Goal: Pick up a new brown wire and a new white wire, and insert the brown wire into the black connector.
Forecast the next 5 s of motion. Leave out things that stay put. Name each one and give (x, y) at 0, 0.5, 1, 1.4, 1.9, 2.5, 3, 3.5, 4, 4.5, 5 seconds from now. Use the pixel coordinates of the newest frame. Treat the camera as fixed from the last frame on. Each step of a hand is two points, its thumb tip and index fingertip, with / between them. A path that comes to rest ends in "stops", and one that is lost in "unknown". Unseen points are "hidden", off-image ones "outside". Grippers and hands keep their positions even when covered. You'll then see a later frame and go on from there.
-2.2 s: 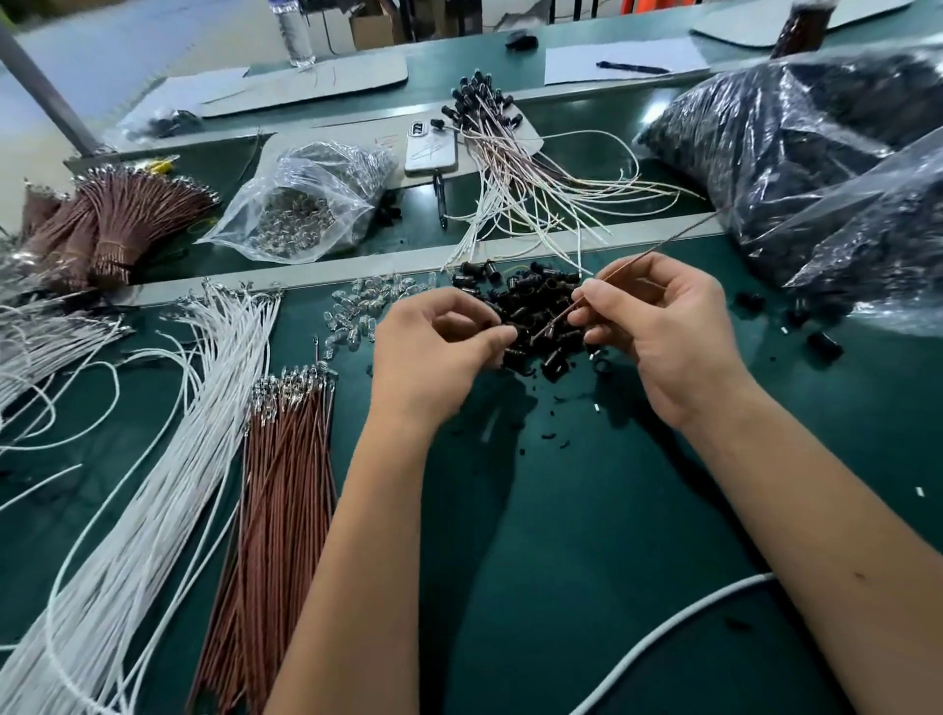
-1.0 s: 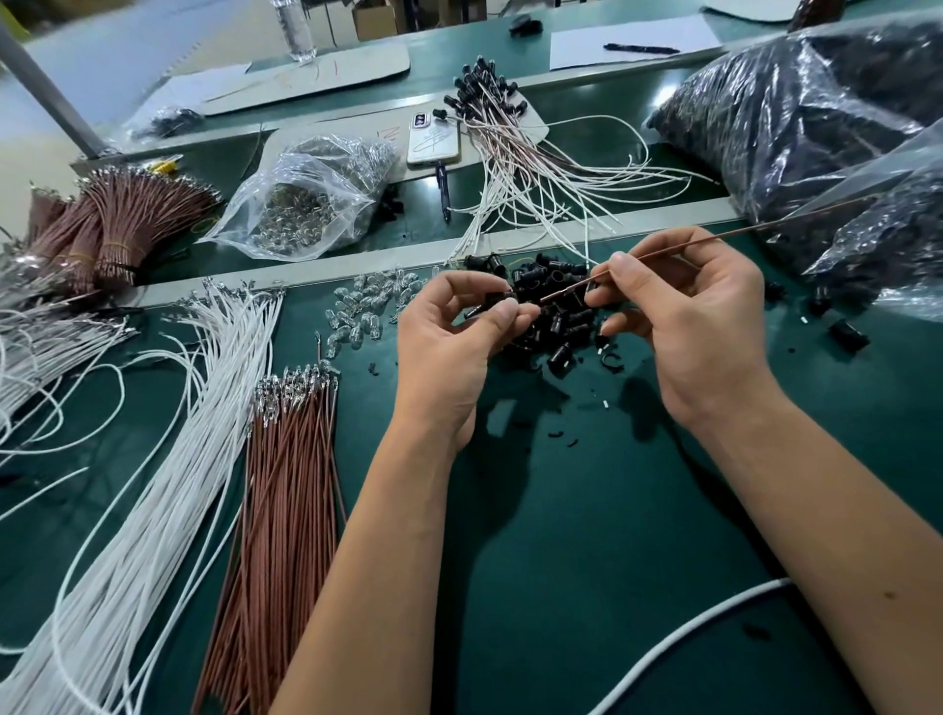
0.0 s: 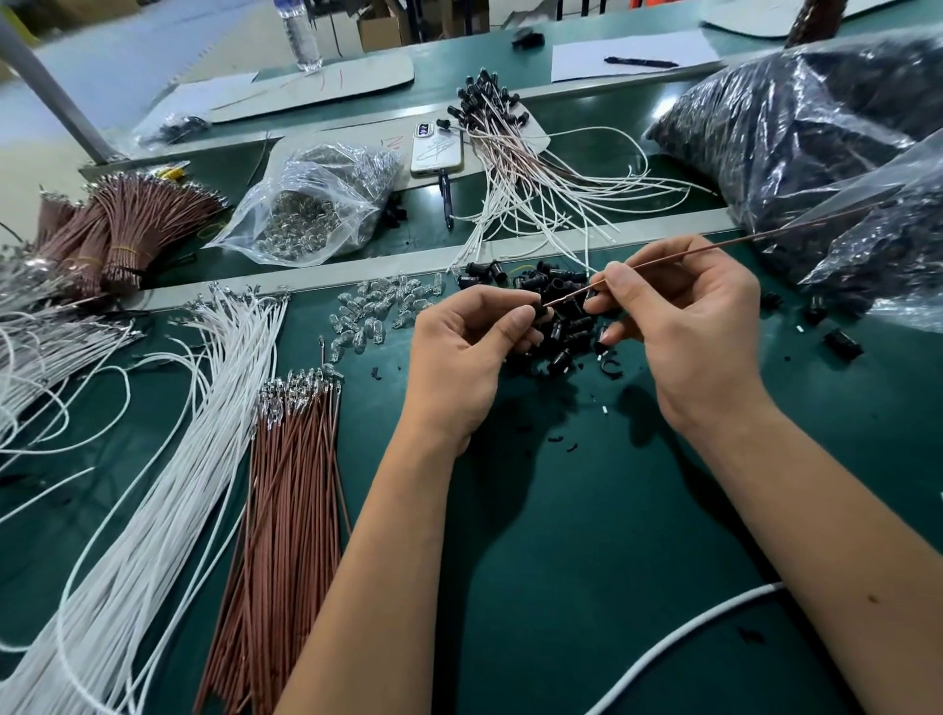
brown wire: (715, 246) (713, 253) (541, 316) (465, 313) (527, 404) (563, 438) (573, 432) (585, 427) (598, 423) (568, 324) hidden
black connector: (533, 311) (562, 314) (520, 297) (448, 285) (488, 282) (527, 289) (529, 286) (523, 279) (518, 275) (541, 295) (550, 297)
left hand: (526, 319)/(533, 306) (548, 324)/(552, 312) (541, 307)/(528, 296) (446, 276)/(446, 268) (483, 283)/(481, 277) (536, 311)/(524, 289) (541, 312)/(523, 288) (534, 305)/(519, 284) (530, 304)/(517, 272) (556, 329)/(540, 285) (564, 332)/(544, 280)
right hand: (608, 267)/(629, 266) (579, 285)/(599, 287) (550, 302)/(559, 323) (527, 414)/(554, 429) (527, 422)/(543, 438) (536, 349)/(545, 367) (537, 339)/(534, 356) (536, 337)/(538, 357) (537, 341)/(540, 355) (552, 311)/(544, 296) (564, 313)/(545, 307)

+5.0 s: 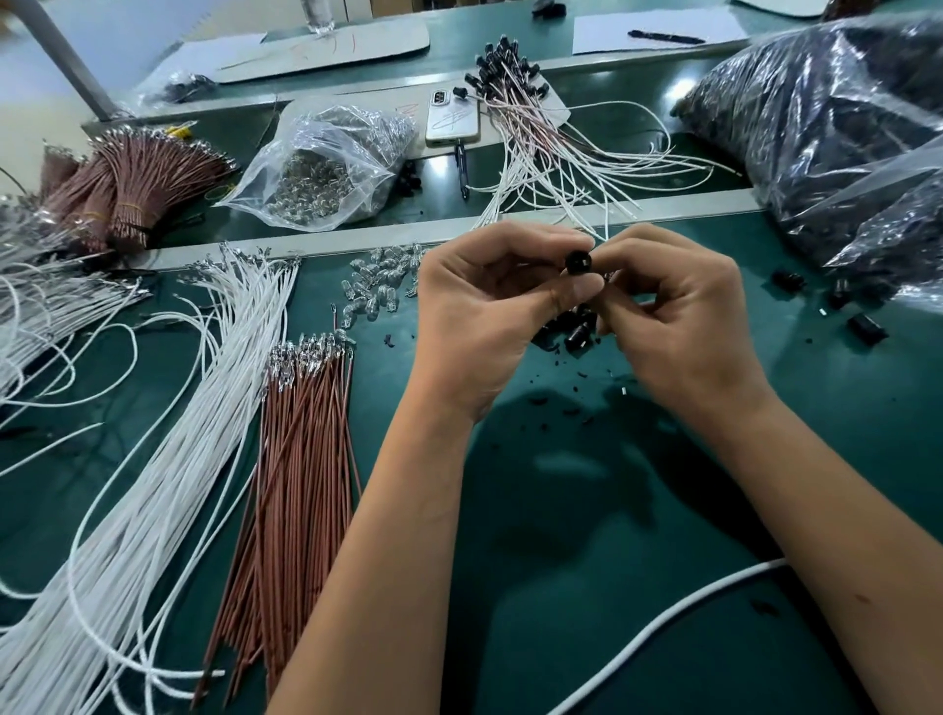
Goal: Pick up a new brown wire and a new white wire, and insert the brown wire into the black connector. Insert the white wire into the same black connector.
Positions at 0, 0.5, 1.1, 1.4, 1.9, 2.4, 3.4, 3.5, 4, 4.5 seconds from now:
brown wire: hidden hidden (569, 375) (399, 397) (319, 447) (426, 366) (607, 420) (608, 421) (622, 426) (634, 430)
black connector: (578, 262) (584, 265) (470, 218) (247, 292) (190, 328) (408, 214) (559, 299) (562, 299) (570, 306) (574, 309)
white wire: hidden hidden hidden hidden hidden (415, 191) (710, 180) (712, 178) (679, 211) (664, 209)
left hand: (589, 300)/(574, 243) (598, 305)/(586, 263) (501, 242)/(482, 233) (290, 290)/(257, 305) (226, 320)/(193, 330) (436, 247)/(408, 232) (572, 326)/(568, 293) (574, 328)/(570, 294) (588, 331)/(585, 296) (591, 335)/(587, 303)
right hand: (587, 283)/(569, 276) (591, 284)/(585, 294) (509, 296)/(516, 313) (309, 285)/(328, 313) (204, 288)/(239, 295) (511, 21)/(508, 84) (617, 254)/(638, 245) (613, 256)/(633, 249) (601, 265)/(617, 261) (600, 271)/(616, 278)

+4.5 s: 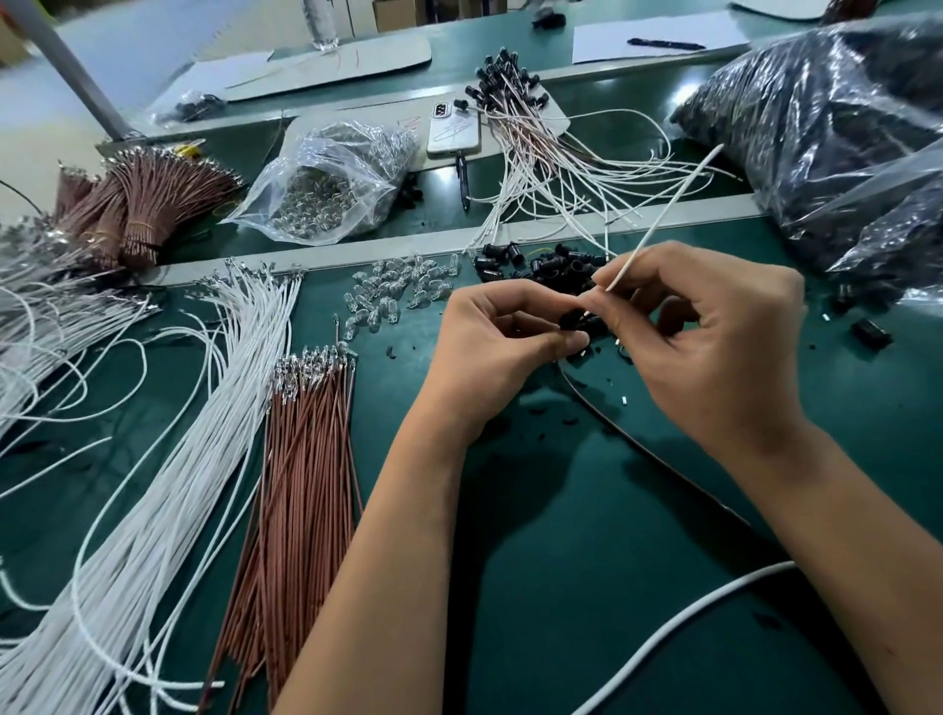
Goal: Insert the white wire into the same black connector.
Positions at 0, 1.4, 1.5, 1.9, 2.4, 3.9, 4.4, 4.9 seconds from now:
brown wire: (634, 441) (609, 486) (611, 486) (617, 496) (607, 504) (540, 472) (562, 460) (570, 440)
black connector: (572, 320) (593, 325) (600, 319) (602, 312) (608, 318) (522, 263) (560, 273) (560, 256)
white wire: (659, 220) (696, 257) (704, 248) (728, 253) (728, 244) (578, 472) (554, 460) (614, 472)
left hand: (589, 345)/(584, 314) (604, 349)/(589, 321) (611, 346)/(596, 317) (612, 345)/(584, 325) (613, 337)/(603, 317) (526, 280)/(527, 269) (577, 300)/(563, 274) (570, 292)/(569, 254)
right hand: (596, 283)/(612, 289) (604, 285)/(603, 306) (622, 265)/(608, 291) (619, 261)/(607, 288) (613, 267)/(619, 294) (553, 385)/(546, 413) (559, 333)/(559, 350) (566, 383)/(578, 400)

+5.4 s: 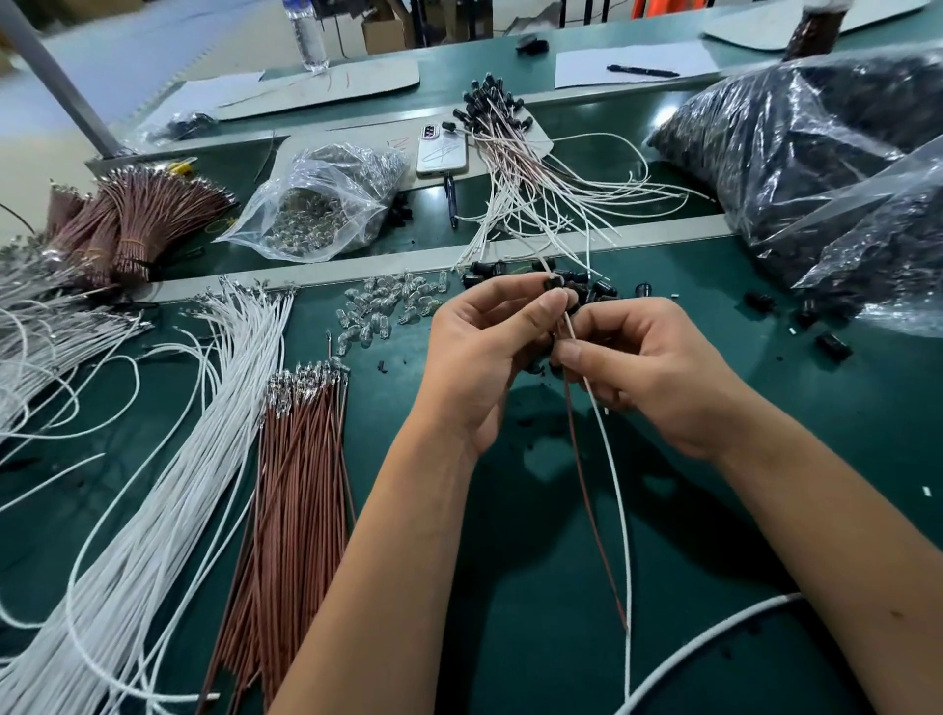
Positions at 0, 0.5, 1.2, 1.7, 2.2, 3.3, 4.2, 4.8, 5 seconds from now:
brown wire: (579, 464) (573, 453) (575, 432) (578, 443) (582, 445) (603, 444) (608, 442) (606, 439) (605, 434)
black connector: (556, 284) (563, 291) (538, 283) (550, 295) (547, 297) (556, 314) (561, 311) stops
white wire: (616, 479) (612, 484) (621, 489) (629, 496) (644, 493) (691, 492) stops
left hand: (560, 307)/(554, 291) (572, 310)/(565, 290) (533, 285)/(531, 278) (546, 290)/(544, 282) (543, 289)/(541, 280) (552, 304)/(548, 297) (554, 302)/(555, 290) (557, 306)/(553, 287) (561, 305)/(556, 284)
right hand: (556, 350)/(569, 371) (563, 329)/(563, 350) (554, 364)/(544, 385) (555, 354)/(555, 363) (561, 354)/(558, 360) (562, 333)/(560, 334) (571, 330)/(563, 332) (575, 329)/(565, 325) (575, 324)/(566, 317)

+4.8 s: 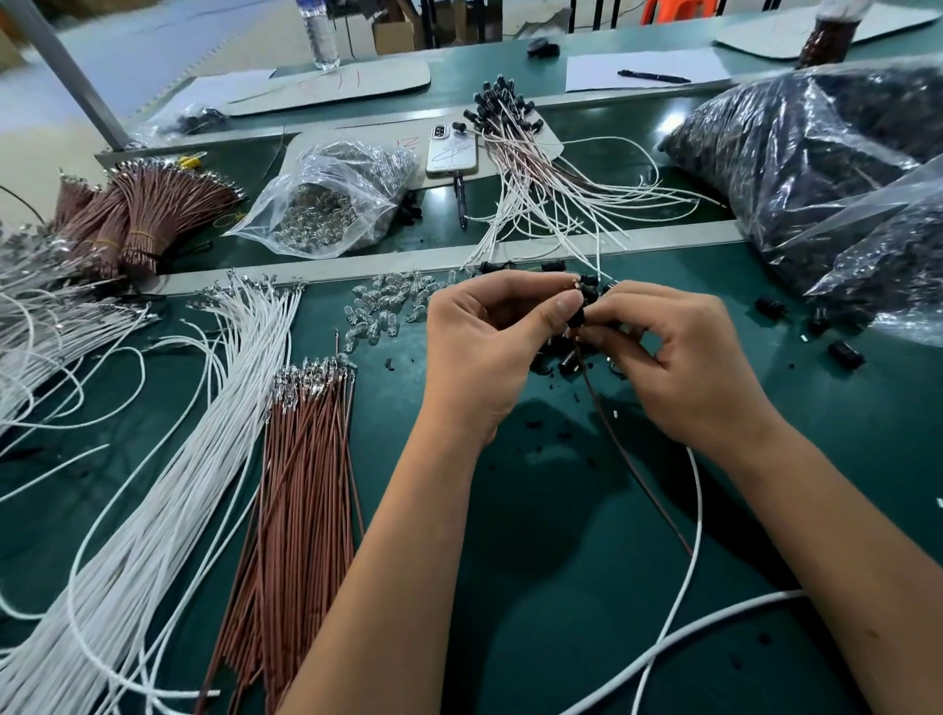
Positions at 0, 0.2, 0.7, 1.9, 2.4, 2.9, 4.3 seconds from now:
black connector: (576, 314) (579, 313) (577, 309) (590, 304) (589, 307) (591, 308) (599, 308)
white wire: (698, 494) (696, 495) (700, 496) (710, 503) (710, 511) (706, 509) (701, 511)
left hand: (569, 307)/(566, 287) (573, 306)/(569, 285) (573, 305)/(566, 283) (597, 336)/(584, 290) (601, 334)/(590, 292) (604, 336)/(592, 286) (607, 330)/(600, 294)

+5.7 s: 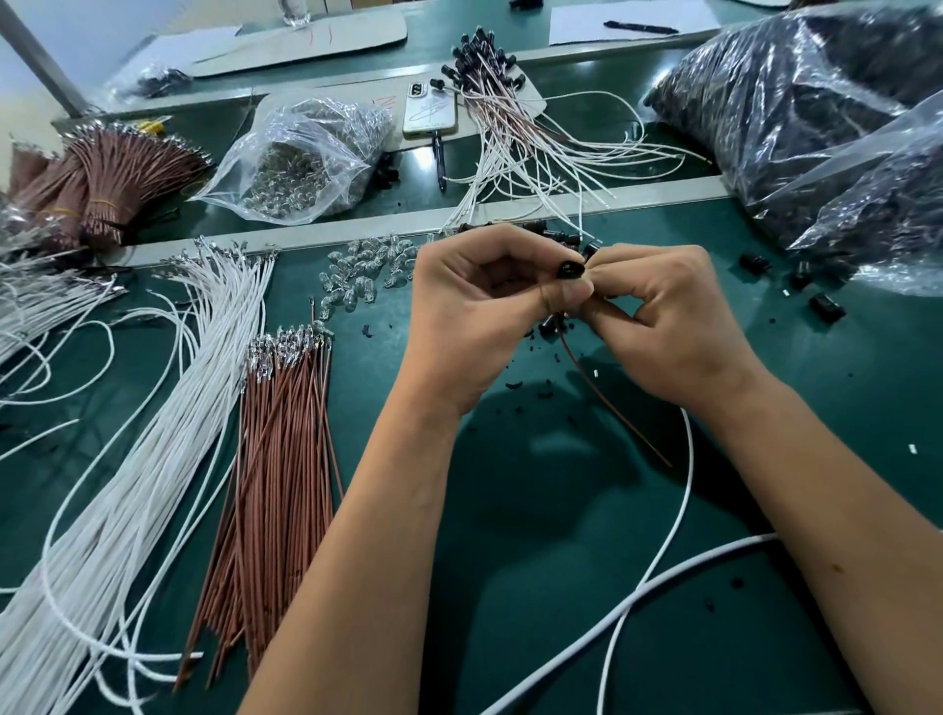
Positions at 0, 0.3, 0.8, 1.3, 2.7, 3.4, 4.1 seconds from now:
brown wire: (589, 383) (588, 381) (628, 380) (611, 368) hidden hidden (583, 348)
black connector: (570, 271) (571, 271) (573, 263) (557, 258) (576, 248) (571, 249) (539, 235)
white wire: (690, 472) (689, 468) (701, 460) (661, 462) (643, 472) (641, 476) (706, 477)
left hand: (585, 300)/(574, 261) (583, 297)/(572, 254) (582, 295)/(566, 257) (568, 283)/(550, 249) (595, 281)/(557, 241) (593, 282)/(554, 254) (555, 263)/(541, 243)
right hand: (566, 297)/(566, 315) (562, 295)/(563, 312) (563, 290)/(569, 285) (556, 276)/(567, 275) (579, 267)/(582, 304) (578, 269)/(580, 308) (559, 267)/(566, 290)

